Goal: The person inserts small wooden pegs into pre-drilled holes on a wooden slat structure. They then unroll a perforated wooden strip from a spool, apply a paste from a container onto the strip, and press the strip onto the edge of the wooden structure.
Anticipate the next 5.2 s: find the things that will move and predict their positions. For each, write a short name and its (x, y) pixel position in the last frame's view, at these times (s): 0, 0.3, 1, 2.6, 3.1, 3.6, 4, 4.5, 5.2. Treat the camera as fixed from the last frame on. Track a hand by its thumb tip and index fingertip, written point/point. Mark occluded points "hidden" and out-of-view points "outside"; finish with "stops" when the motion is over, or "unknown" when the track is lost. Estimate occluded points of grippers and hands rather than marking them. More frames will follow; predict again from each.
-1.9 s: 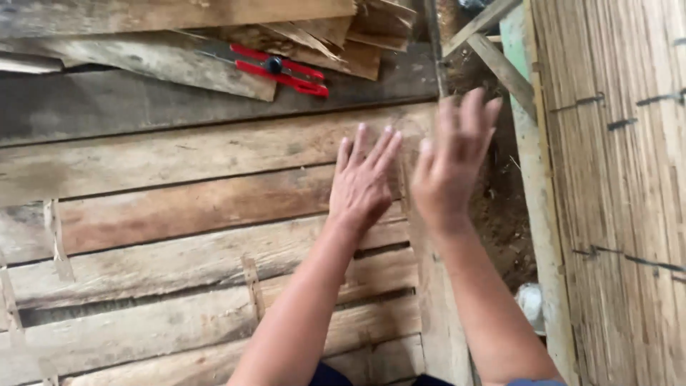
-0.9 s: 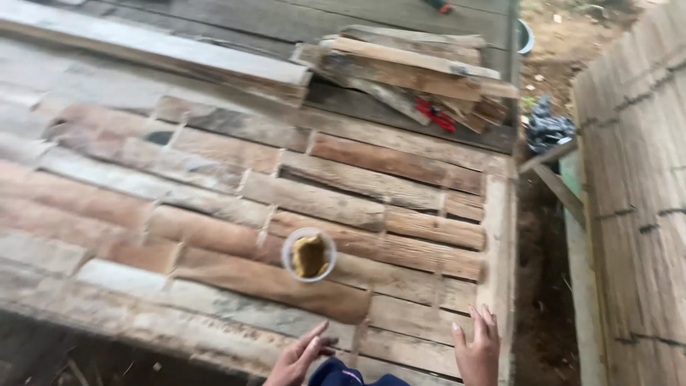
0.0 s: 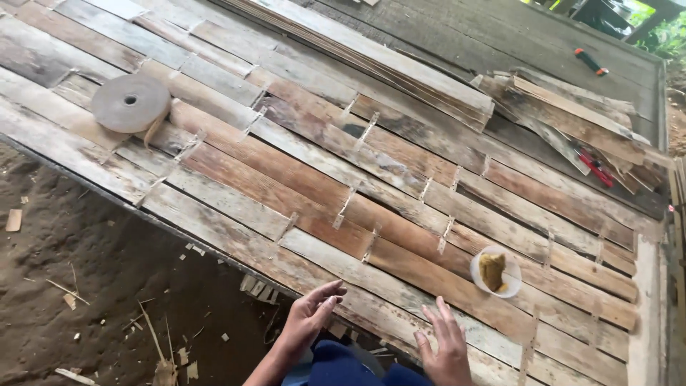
roll of perforated brown tape: (131, 103) (131, 103) (131, 103) (171, 157) (238, 150) (231, 112) (209, 84) (199, 83) (189, 75)
long perforated brown tape strip: hidden hidden hidden (227, 131) (216, 220) (251, 208) (297, 225) (267, 207) (313, 224)
left hand: (335, 300)/(341, 282) (355, 318)/(362, 299) (197, 186)/(197, 169) (115, 121)/(162, 140) (199, 190)/(230, 174) (178, 100)/(223, 102) (170, 79)/(213, 82) (160, 94)/(210, 89) (138, 77)/(190, 69)
right hand: (417, 335)/(424, 308) (397, 306)/(397, 281) (258, 205)/(255, 187) (284, 175)/(289, 164) (201, 229)/(207, 212) (278, 235)/(279, 238) (412, 285)/(416, 294) (237, 198)/(240, 195) (406, 276)/(422, 263)

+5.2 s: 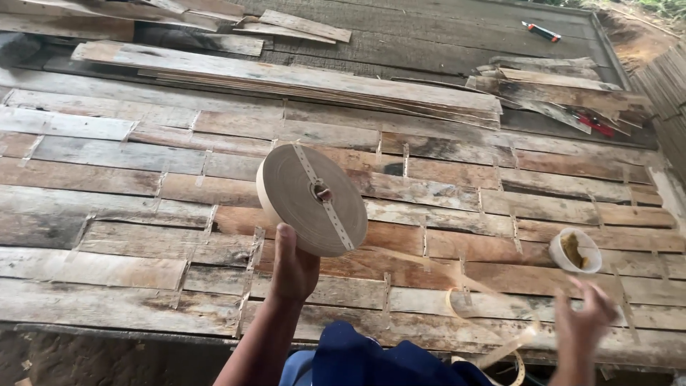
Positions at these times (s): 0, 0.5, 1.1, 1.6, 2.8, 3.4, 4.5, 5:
roll of perforated brown tape: (313, 199) (324, 213) (263, 200) (333, 224) (349, 226) (340, 218) (381, 253) (381, 253)
long perforated brown tape strip: (488, 295) (471, 316) (469, 289) (490, 321) (374, 295) (475, 348) outside outside
left hand: (284, 228)/(302, 191) (290, 241)/(320, 210) (214, 236)/(251, 193) (306, 254)/(326, 215) (346, 268)/(349, 233) (363, 258)/(339, 207) (525, 329)/(518, 324) (600, 265)/(573, 278)
right hand: (553, 298)/(559, 279) (400, 282)/(405, 289) (548, 300)/(577, 289) (366, 304)/(360, 307) (373, 323)/(368, 295) (537, 368)/(529, 352) unknown

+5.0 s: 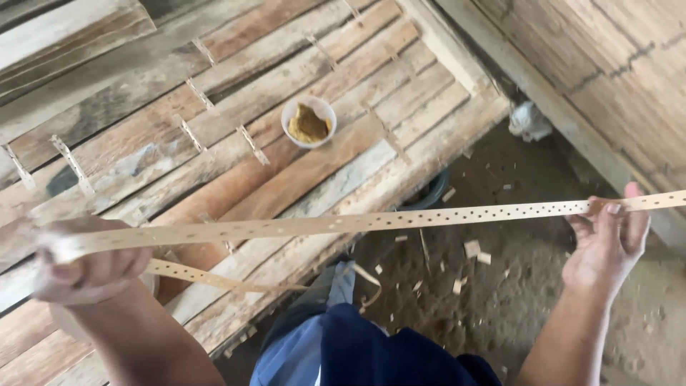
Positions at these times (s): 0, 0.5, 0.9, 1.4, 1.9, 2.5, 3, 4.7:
long perforated brown tape strip: (332, 224) (374, 97) (352, 64) (336, 33) (326, 53) (302, 67) (308, 74) (336, 244)
left hand: (67, 266)/(86, 287) (243, 168)/(247, 184) (256, 165)/(266, 164) (309, 127)/(291, 120) (288, 128)/(267, 112) (306, 126)/(283, 115) (309, 129)/(290, 108) unknown
right hand: (611, 204)/(633, 187) outside/(538, 12) outside (332, 115)/(302, 98) (327, 99)/(314, 93) (337, 144)/(303, 122) (330, 150)/(301, 128) (326, 153)/(298, 135)

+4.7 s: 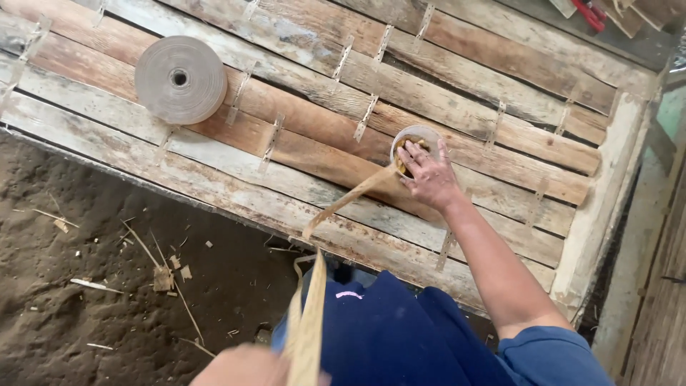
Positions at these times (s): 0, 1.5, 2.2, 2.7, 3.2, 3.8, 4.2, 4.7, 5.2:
long perforated brown tape strip: (319, 241) (663, 361) outside outside outside outside outside outside (609, 204)
right hand: (395, 184)/(396, 150) outside outside outside outside outside unknown

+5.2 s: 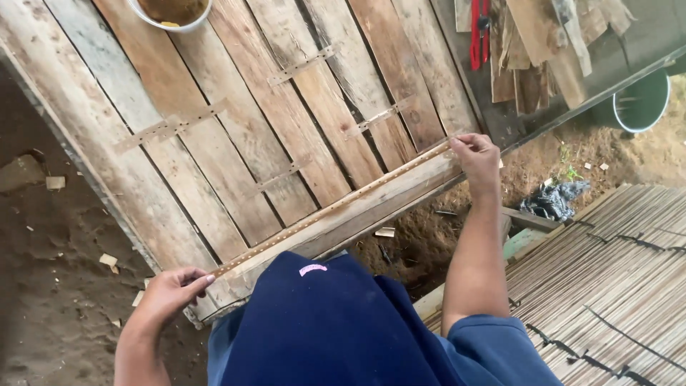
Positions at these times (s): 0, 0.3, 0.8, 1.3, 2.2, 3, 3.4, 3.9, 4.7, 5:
long perforated brown tape strip: (332, 207) (324, 209) (315, 212) (316, 214) (314, 216) (316, 216) (318, 213) (312, 215) (313, 220) (317, 222)
left hand: (213, 279)/(211, 287) (203, 281)/(203, 292) (194, 285)/(197, 291) (194, 283)/(198, 294) (199, 281)/(197, 291) (203, 286)/(198, 290) (202, 283)/(196, 287) (195, 292)/(195, 302) (194, 304)/(193, 312) (195, 331)/(196, 326)
right hand: (449, 141)/(452, 142) (436, 146)/(441, 148) (429, 149)/(435, 152) (427, 152)/(434, 153) (425, 152)/(435, 154) (431, 152)/(444, 150) (398, 115)/(403, 96) (392, 113)/(409, 86) (345, 143)/(356, 115) (348, 146)/(358, 117)

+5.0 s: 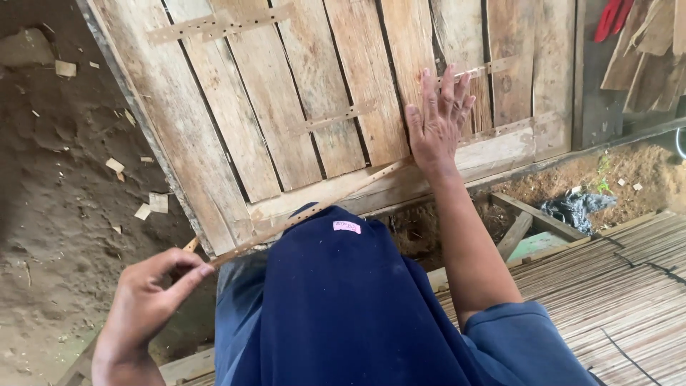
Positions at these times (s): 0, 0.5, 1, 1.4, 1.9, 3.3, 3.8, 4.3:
long perforated brown tape strip: (359, 186) (350, 186) (337, 182) (335, 179) (318, 182) (309, 187) stops
left hand: (208, 275)/(210, 270) (204, 251)/(202, 253) (206, 232)/(201, 236) (209, 219)/(203, 226) (208, 214)/(204, 221) (206, 217)/(204, 223) (195, 224)/(203, 222) (206, 225)/(210, 222)
right hand: (409, 104)/(431, 71) (404, 107)/(432, 73) (365, 119)/(374, 87) (355, 113)/(375, 84) (326, 121)/(339, 90) (219, 161)/(211, 126) (192, 170)/(180, 138) (186, 169)/(180, 135)

